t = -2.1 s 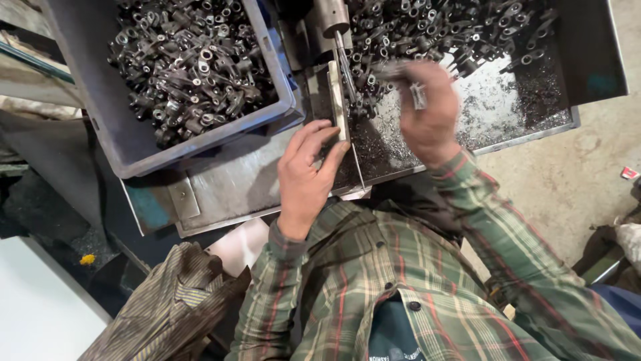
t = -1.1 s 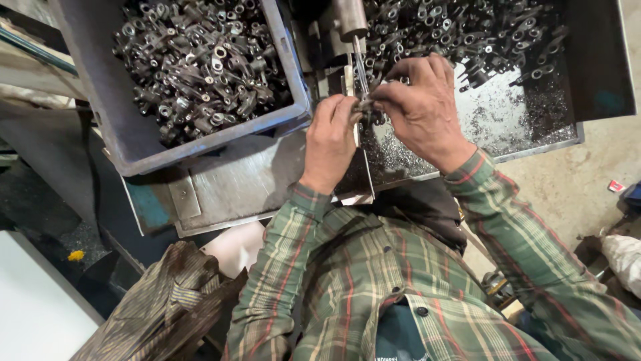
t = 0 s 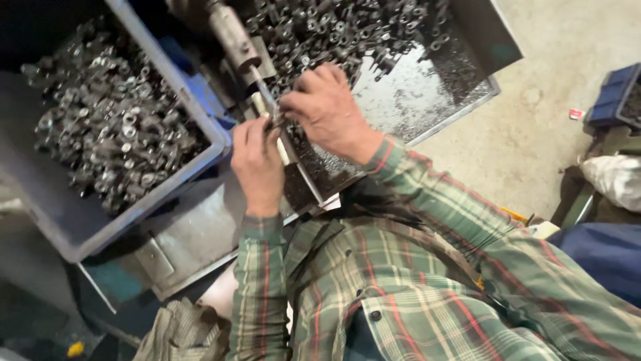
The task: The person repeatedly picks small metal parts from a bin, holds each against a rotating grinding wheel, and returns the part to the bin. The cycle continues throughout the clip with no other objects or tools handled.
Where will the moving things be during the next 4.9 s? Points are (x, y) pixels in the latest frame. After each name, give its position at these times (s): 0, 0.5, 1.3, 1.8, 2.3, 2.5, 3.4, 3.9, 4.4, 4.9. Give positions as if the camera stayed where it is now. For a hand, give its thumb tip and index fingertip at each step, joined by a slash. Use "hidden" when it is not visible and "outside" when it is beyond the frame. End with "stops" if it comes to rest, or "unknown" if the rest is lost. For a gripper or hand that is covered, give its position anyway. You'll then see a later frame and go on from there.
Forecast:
small metal rocker arm: (277, 118) (122, 157) hidden hidden hidden hidden hidden hidden hidden hidden
small metal rocker arm: hidden hidden (331, 157) (296, 135) (292, 130) (289, 125) (284, 123) (196, 137) hidden hidden
small metal rocker arm: hidden hidden hidden hidden hidden hidden hidden (333, 126) (310, 137) (289, 121)
left hand: (275, 132)/(266, 119) (142, 172)/(142, 162) (315, 165)/(328, 152) (293, 149)/(285, 135) (289, 140)/(280, 127) (285, 136)/(277, 123) (284, 133)/(273, 120) (221, 161)/(213, 147) (300, 158)/(290, 141) (281, 134)/(274, 125)
right hand: (287, 116)/(283, 104) (420, 67)/(418, 56) (346, 142)/(338, 134) (312, 131)/(303, 125) (305, 121)/(300, 117) (303, 117)/(297, 113) (296, 115)/(291, 111) (317, 137)/(329, 124) (330, 134)/(325, 122) (302, 117)/(294, 105)

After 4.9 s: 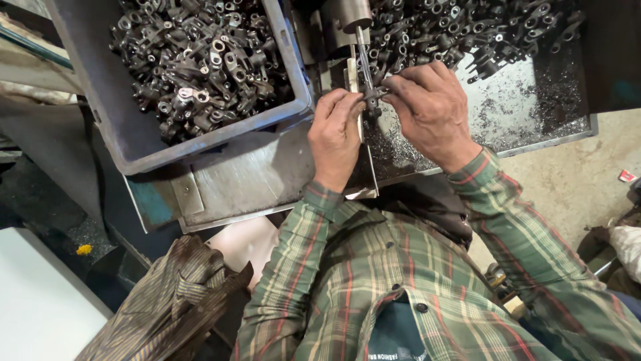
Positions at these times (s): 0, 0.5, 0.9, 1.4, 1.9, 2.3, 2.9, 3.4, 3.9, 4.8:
small metal rocker arm: (373, 94) (371, 77) (369, 73) (370, 128) hidden hidden hidden hidden hidden hidden
small metal rocker arm: hidden hidden hidden hidden (389, 112) (373, 109) (370, 95) (368, 89) (365, 112) hidden
left hand: (358, 105)/(355, 94) (357, 90)/(355, 78) (357, 85)/(353, 74) (353, 133)/(349, 125) (353, 132)/(347, 113) (368, 123)/(364, 104) (359, 106)/(359, 88) (359, 102)/(355, 84) (354, 122)/(352, 106) (369, 126)/(363, 108)
right hand: (388, 95)/(386, 79) (388, 79)/(387, 64) (389, 75)/(388, 66) (391, 131)/(394, 120) (392, 119)/(396, 113) (394, 107)/(389, 100) (388, 90)/(385, 84) (385, 84)/(383, 77) (384, 111)/(379, 105) (399, 113)/(394, 97)

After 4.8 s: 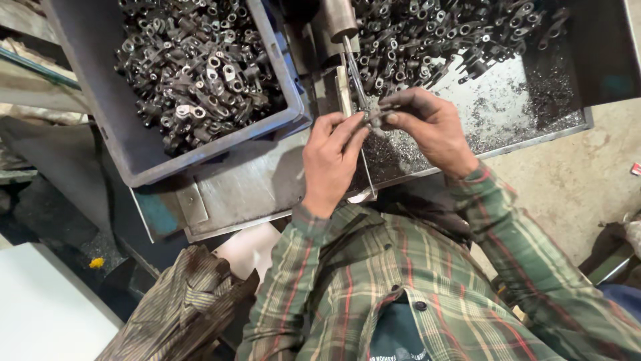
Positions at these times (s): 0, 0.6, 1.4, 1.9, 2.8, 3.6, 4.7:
small metal rocker arm: (375, 116) (361, 98) (357, 84) (366, 111) hidden hidden hidden
small metal rocker arm: hidden hidden hidden hidden (389, 124) (362, 98) (357, 86)
left hand: (364, 132)/(357, 115) (351, 110)/(347, 98) (345, 94)/(339, 84) (347, 124)/(344, 113) (365, 141)/(359, 122) (349, 110)/(346, 100) (346, 96)/(341, 89)
right hand: (393, 118)/(388, 102) (376, 98)/(374, 82) (371, 84)/(369, 69) (375, 117)/(372, 102) (409, 128)/(406, 110) (377, 98)/(376, 81) (372, 86)/(375, 66)

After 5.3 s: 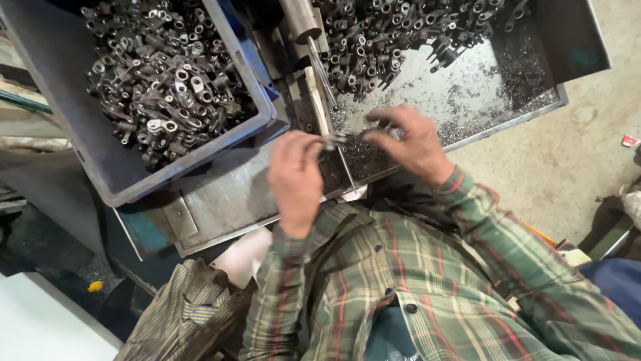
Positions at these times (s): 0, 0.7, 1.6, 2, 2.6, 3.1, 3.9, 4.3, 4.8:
small metal rocker arm: hidden (351, 113) (333, 95) (332, 88) (328, 138) hidden hidden hidden hidden
small metal rocker arm: hidden hidden hidden hidden hidden (430, 65) (336, 97) (334, 88) (329, 82)
left hand: (318, 143)/(314, 140) (342, 131)/(331, 116) (323, 104)/(320, 94) (323, 97)/(319, 86) (317, 143)/(314, 138) (292, 132)/(292, 124) (327, 109)/(321, 100) (322, 102)/(319, 91) (322, 96)/(319, 84)
right hand: (369, 139)/(371, 119) (372, 106)/(364, 98) (341, 81)/(341, 78) (343, 67)/(339, 72) (368, 104)/(376, 100) (414, 67)/(425, 54) (349, 96)/(346, 76) (349, 87)/(347, 67) (338, 68)/(332, 57)

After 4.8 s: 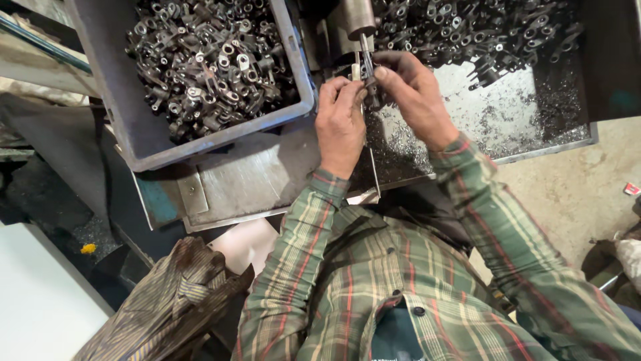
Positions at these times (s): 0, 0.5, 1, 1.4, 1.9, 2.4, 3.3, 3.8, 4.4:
small metal rocker arm: (369, 82) (362, 87) (224, 77) hidden hidden hidden hidden hidden hidden
small metal rocker arm: hidden hidden hidden (472, 95) (376, 100) (369, 83) (230, 77) hidden hidden
small metal rocker arm: hidden hidden hidden hidden (485, 108) (485, 108) (485, 104) (385, 112) (364, 99)
left hand: (359, 95)/(359, 82) (356, 96)/(353, 89) (237, 105)/(250, 99) (351, 128)/(348, 116) (365, 111)/(359, 97) (359, 94)/(359, 83) (229, 111)/(244, 99) (366, 127)/(363, 112) (339, 110)/(327, 96)
right hand: (381, 70)/(375, 58) (374, 73)/(375, 75) (465, 76)/(498, 61) (468, 96)/(478, 86) (388, 101)/(393, 82) (380, 67)/(380, 63) (470, 105)/(483, 90) (395, 119)/(390, 103) (342, 83)/(354, 83)

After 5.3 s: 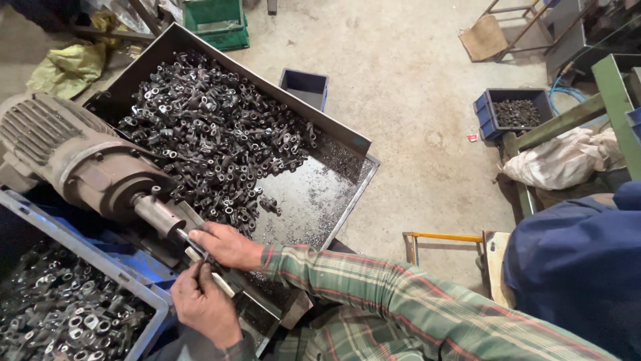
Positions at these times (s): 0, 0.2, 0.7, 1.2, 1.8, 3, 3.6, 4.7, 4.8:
small metal rocker arm: (205, 260) (213, 278) hidden hidden hidden hidden hidden hidden hidden
small metal rocker arm: hidden hidden hidden (250, 210) (225, 273) (216, 260) (204, 267) (202, 253) (201, 253)
left hand: (205, 266)/(198, 262) (218, 274)/(210, 272) (130, 305)/(143, 303) (214, 290)/(213, 281) (227, 283)/(210, 273) (213, 270)/(201, 264) (206, 266)/(189, 257) (214, 266)/(199, 258) (213, 266)/(201, 257)
right hand: (192, 233)/(194, 238) (202, 242)/(203, 243) (260, 217)/(255, 214) (248, 219)/(255, 212) (237, 267)/(228, 267) (230, 258)/(222, 252) (212, 263)/(213, 245) (197, 239)/(212, 251) (200, 239)/(213, 253)

